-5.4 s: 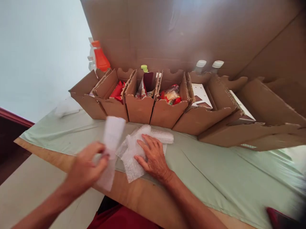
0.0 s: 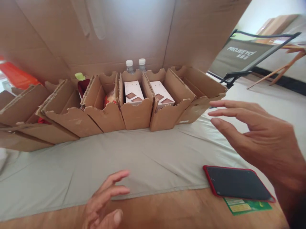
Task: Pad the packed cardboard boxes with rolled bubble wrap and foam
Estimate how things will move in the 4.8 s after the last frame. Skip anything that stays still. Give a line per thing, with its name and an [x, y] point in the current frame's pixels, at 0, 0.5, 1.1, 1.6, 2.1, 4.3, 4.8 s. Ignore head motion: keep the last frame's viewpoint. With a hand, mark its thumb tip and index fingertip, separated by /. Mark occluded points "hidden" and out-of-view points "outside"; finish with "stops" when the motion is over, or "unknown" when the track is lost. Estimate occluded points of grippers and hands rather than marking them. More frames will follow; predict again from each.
cardboard box with red snack packets: [198, 94] [192, 97] [204, 120] [189, 140] [197, 134] [150, 129] [150, 129]
right hand: [216, 115]/[212, 113] [188, 100]/[196, 98] [198, 125]/[202, 121] [202, 87]/[199, 92] [227, 144]/[215, 139] unknown

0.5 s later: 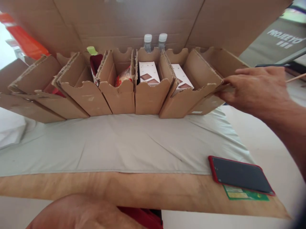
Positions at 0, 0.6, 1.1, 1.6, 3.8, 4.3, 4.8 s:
cardboard box with red snack packets: [218, 83] [227, 110] [213, 124] [216, 123] [161, 115] stops
right hand: [214, 85]/[221, 85] [218, 115]/[223, 111] [251, 60]/[243, 68] [249, 136]/[233, 130] unknown

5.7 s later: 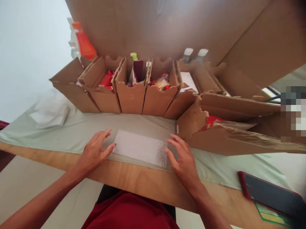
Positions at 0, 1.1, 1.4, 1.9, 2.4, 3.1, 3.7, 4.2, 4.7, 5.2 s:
bubble wrap strip: [140, 148] [138, 148] [142, 154] [148, 153] [151, 150] [148, 148] [149, 148] [145, 152] [142, 153] [141, 167]
left hand: [114, 144]/[114, 134] [117, 144]/[116, 136] [121, 138]/[123, 139] [138, 179]/[148, 163] [137, 168]/[145, 157] [136, 159]/[141, 148] [139, 154]/[143, 148] [137, 157]/[142, 153] [132, 161]/[127, 149] [141, 165]/[133, 148]
right hand: [165, 148]/[164, 141] [158, 146]/[155, 138] [161, 159]/[158, 147] [157, 174]/[151, 171] [163, 184]/[166, 161] [154, 175]/[147, 166] [156, 166]/[151, 161] [155, 165]/[151, 159] [153, 161]/[150, 157] [154, 172]/[149, 171]

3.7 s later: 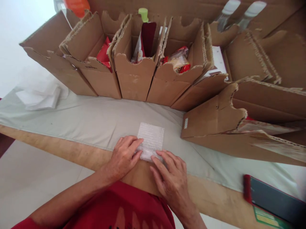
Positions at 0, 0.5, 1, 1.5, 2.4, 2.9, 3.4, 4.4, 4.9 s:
cardboard box with red snack packets: [246, 124] [246, 124] [246, 124] [246, 124] [246, 124] [276, 145] [291, 135] [225, 152] outside
bubble wrap strip: [150, 142] [145, 146] [142, 148] [140, 164] hidden hidden [229, 135] stops
left hand: [138, 147]/[143, 141] [136, 151]/[141, 147] [129, 156]/[125, 140] [139, 165]/[132, 140] [242, 144]/[278, 136] [219, 151]/[264, 154] [195, 147]/[197, 120] [163, 173]/[154, 141] [206, 209]/[208, 160]
right hand: [156, 163]/[151, 156] [155, 162]/[151, 155] [154, 157]/[150, 154] [153, 170]/[148, 168] unknown

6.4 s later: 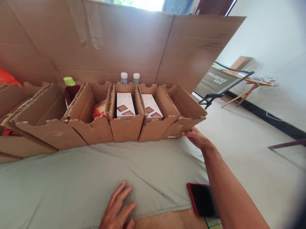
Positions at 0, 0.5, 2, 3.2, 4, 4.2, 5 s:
cardboard box with red snack packets: [183, 113] [140, 129] stops
cardboard box with white chocolate carton: [156, 113] [156, 113] [126, 192] [84, 148] stops
left hand: [123, 211]/[135, 207] [125, 214]/[135, 206] [68, 212]/[63, 182] outside unknown
right hand: [181, 132]/[176, 123] [198, 133]/[199, 131] outside/[167, 190] unknown

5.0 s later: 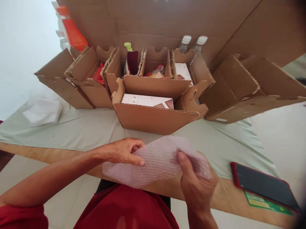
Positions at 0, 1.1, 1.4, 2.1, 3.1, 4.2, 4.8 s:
long bubble wrap strip: [155, 162] [144, 151] [143, 152] [139, 157] [109, 134] [105, 138] [106, 137]
left hand: [145, 165]/[143, 158] [125, 154]/[132, 138] [129, 160]/[130, 144] [96, 140]/[96, 141] [103, 150]/[103, 133] [101, 162]/[103, 155] [101, 152]/[102, 143]
right hand: [180, 154]/[178, 149] [162, 157]/[161, 145] [144, 158]/[142, 145] [178, 169]/[176, 163] [124, 159]/[119, 147] [118, 155]/[111, 155] [117, 150]/[112, 148]

